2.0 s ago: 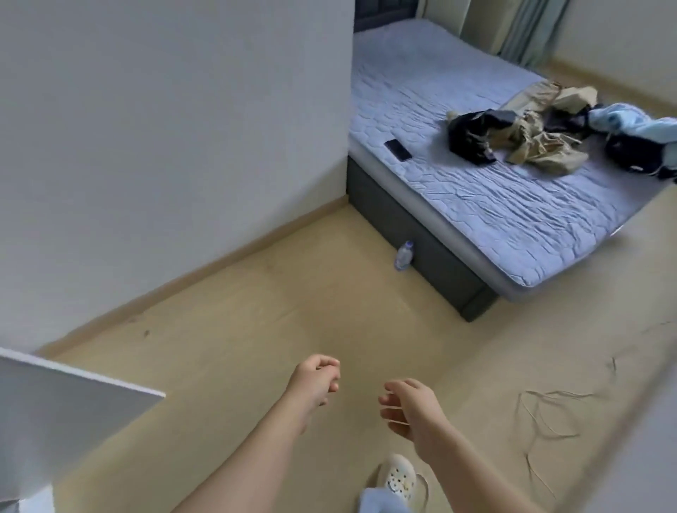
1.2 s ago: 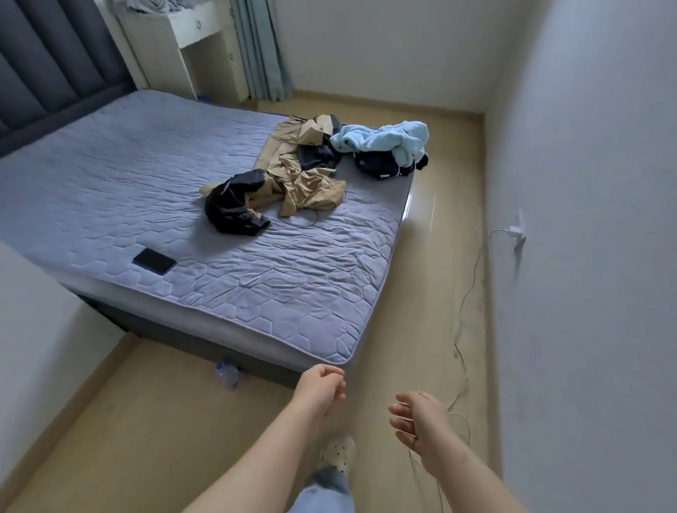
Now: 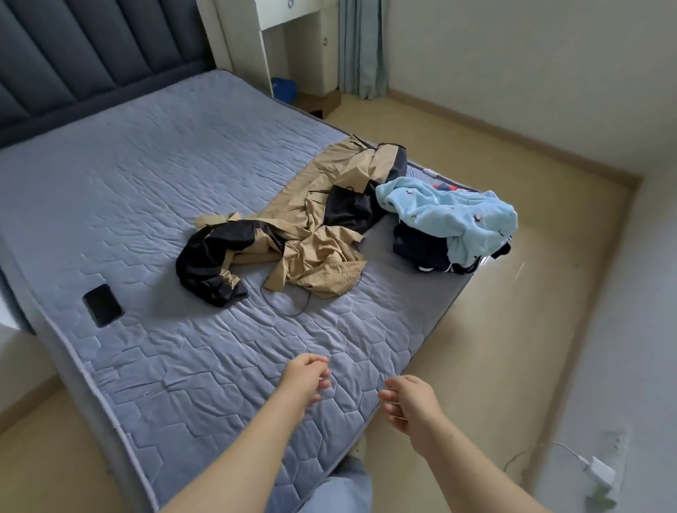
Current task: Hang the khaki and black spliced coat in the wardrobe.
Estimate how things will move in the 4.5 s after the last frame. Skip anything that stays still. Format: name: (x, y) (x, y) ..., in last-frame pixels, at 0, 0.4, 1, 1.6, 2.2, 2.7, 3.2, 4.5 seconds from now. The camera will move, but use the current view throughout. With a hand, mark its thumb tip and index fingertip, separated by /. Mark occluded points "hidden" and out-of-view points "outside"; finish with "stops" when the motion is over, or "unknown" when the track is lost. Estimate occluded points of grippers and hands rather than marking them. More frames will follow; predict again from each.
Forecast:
khaki and black coat: (305, 224) (305, 224) (306, 217) (304, 225) (302, 202) (204, 217) (202, 199) (169, 297)
left hand: (321, 364)/(328, 361) (319, 277)/(326, 274) (345, 260)/(335, 250) (328, 250)/(328, 252) (280, 136)/(291, 131) outside (172, 133)/(137, 149) (91, 186)/(67, 183)
right hand: (388, 391)/(390, 385) (378, 294)/(376, 290) (372, 245)/(369, 245) (378, 254)/(376, 253) (318, 198)/(308, 170) (246, 147)/(233, 153) (195, 20)/(177, 10) (149, 183)/(144, 183)

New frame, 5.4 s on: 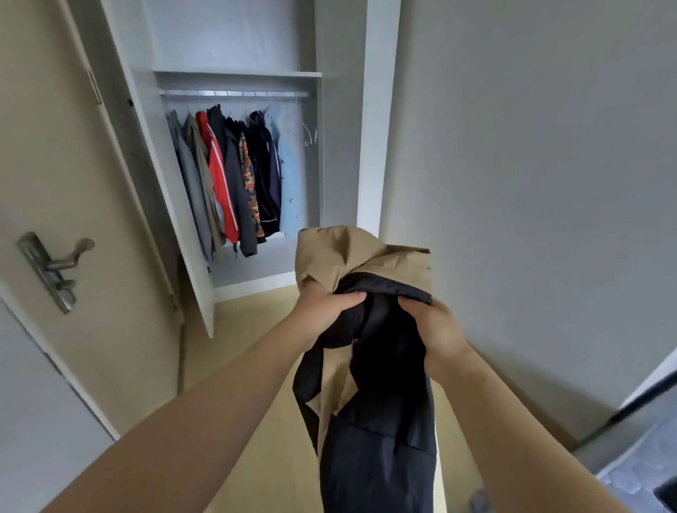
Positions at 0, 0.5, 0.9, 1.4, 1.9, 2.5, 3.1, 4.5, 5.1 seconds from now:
khaki and black coat: (365, 365) (272, 289) (270, 230) (268, 201) (254, 181) (269, 180) (291, 160) (261, 144) (256, 139)
left hand: (366, 290)/(349, 279) (281, 251)/(280, 236) (256, 193)/(264, 190) (249, 148)/(256, 150) (240, 137)/(249, 137) (271, 157)/(269, 149) (273, 125)/(279, 123) (255, 125)/(254, 127) (249, 112)/(251, 115)
right hand: (395, 298)/(392, 295) (292, 214)/(288, 205) (276, 171)/(278, 168) (284, 176)/(289, 169) (271, 160)/(266, 164) (274, 141)/(271, 149) (294, 141)/(293, 149) (265, 116)/(265, 118) (278, 129)/(278, 129)

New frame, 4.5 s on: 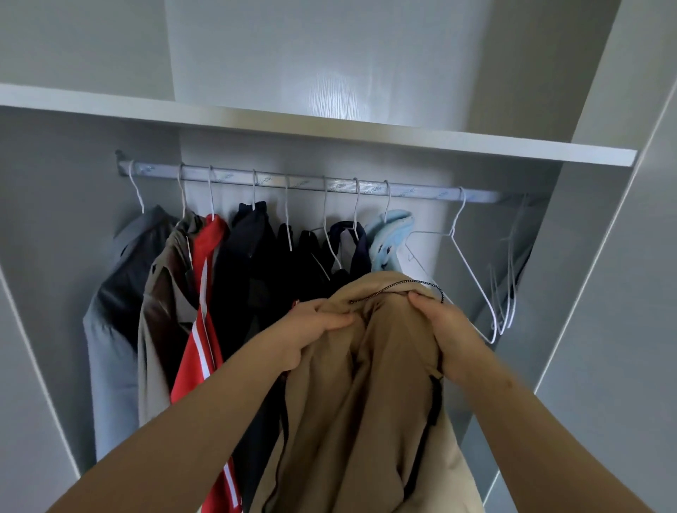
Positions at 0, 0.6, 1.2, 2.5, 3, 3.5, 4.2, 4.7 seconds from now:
khaki and black coat: (365, 402) (352, 374) (374, 352) (366, 472) outside outside hidden outside
white wire hanger: (453, 270) (453, 270) (447, 270) (479, 416) outside outside outside outside
left hand: (357, 317)/(354, 312) (349, 264)/(353, 277) (347, 251)/(362, 256) (367, 329)/(367, 347) (272, 423)/(271, 417) (114, 438)/(128, 436) outside outside
right hand: (403, 290)/(401, 296) (428, 311)/(427, 307) (462, 309)/(476, 286) (475, 406)/(490, 423) outside outside outside outside

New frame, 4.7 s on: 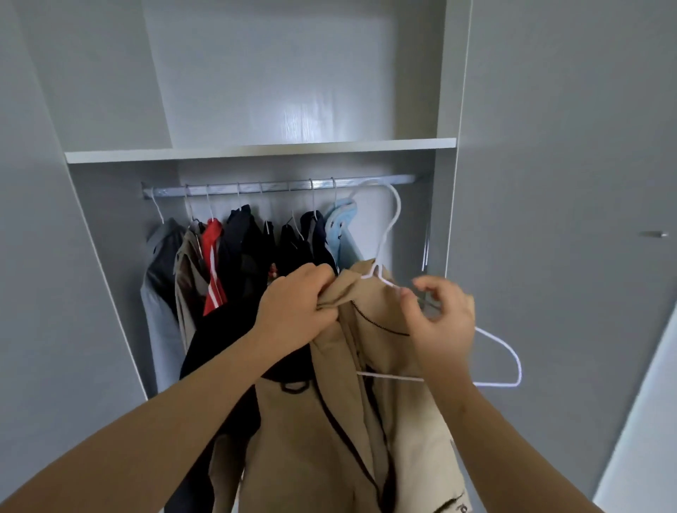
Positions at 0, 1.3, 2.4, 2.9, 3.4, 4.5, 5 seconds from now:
khaki and black coat: (323, 407) (265, 397) (325, 403) (330, 414) (360, 412) (449, 439) (460, 413)
white wire hanger: (386, 323) (261, 310) (315, 288) (332, 301) (371, 297) (468, 331) (464, 312)
left hand: (332, 303)/(325, 296) (199, 283)/(213, 272) (286, 311)/(297, 301) (299, 320)/(303, 300) (336, 377)/(339, 372) (391, 340)/(392, 324) (386, 313)/(391, 309)
right hand: (403, 289)/(408, 291) (364, 344)/(354, 350) (371, 288)/(366, 276) (361, 317)/(380, 336) (422, 322)/(411, 329) (514, 374)/(515, 393) (491, 353)/(484, 361)

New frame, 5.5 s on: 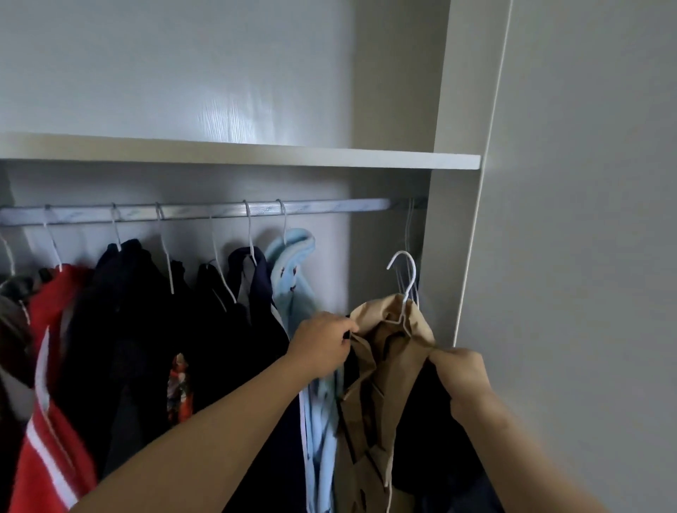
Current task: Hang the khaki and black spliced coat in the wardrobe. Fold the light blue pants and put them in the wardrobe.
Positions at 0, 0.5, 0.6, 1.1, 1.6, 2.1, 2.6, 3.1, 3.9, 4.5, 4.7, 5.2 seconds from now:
khaki and black coat: (402, 423) (379, 341) (378, 326) (359, 327) (361, 353) (366, 406) (366, 406) (366, 406) hidden hidden hidden hidden
white wire hanger: (403, 315) (361, 237) (358, 222) (331, 224) (334, 220) (334, 220) (334, 220) hidden hidden hidden hidden hidden
left hand: (347, 334)/(357, 322) (325, 293)/(321, 272) (320, 287)/(314, 281) (314, 288)/(318, 286) (323, 311)/(329, 310) (390, 445)/(403, 448) outside unknown
right hand: (427, 358)/(426, 365) (378, 266)/(378, 268) (373, 249)/(373, 251) (346, 259)/(347, 260) (360, 299)/(360, 290) (430, 461)/(424, 459) outside unknown

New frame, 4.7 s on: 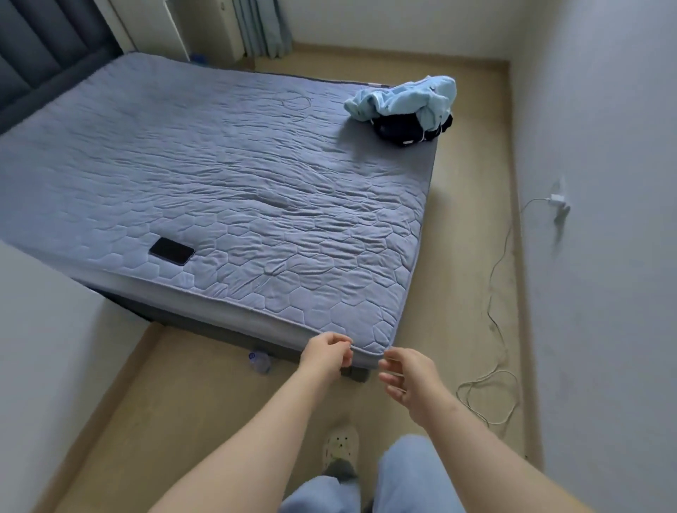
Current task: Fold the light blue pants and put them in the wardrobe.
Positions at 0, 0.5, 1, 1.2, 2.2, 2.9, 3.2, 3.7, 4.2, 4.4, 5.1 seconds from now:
light blue fleece pants: (407, 100) (407, 100) (407, 100) (407, 100) (407, 100) (410, 103) (411, 113) (399, 123) (364, 127) (360, 137) (355, 155)
left hand: (344, 344)/(353, 343) (435, 255)/(444, 252) (493, 192)/(504, 190) (488, 165)/(498, 161) (420, 73)/(426, 69) (417, 93)/(411, 101) (418, 92)/(401, 112) (387, 112)/(387, 116) (357, 122)/(348, 133) (370, 129)/(359, 137) (374, 136)/(362, 136)
right hand: (384, 356)/(383, 356) (475, 267)/(474, 266) (528, 207)/(527, 205) (526, 179)/(526, 176) (449, 77)/(450, 70) (431, 85)/(428, 82) (431, 84)/(436, 80) (407, 98)/(405, 99) (376, 94)/(368, 93) (382, 119)/(379, 118) (372, 125)/(371, 124)

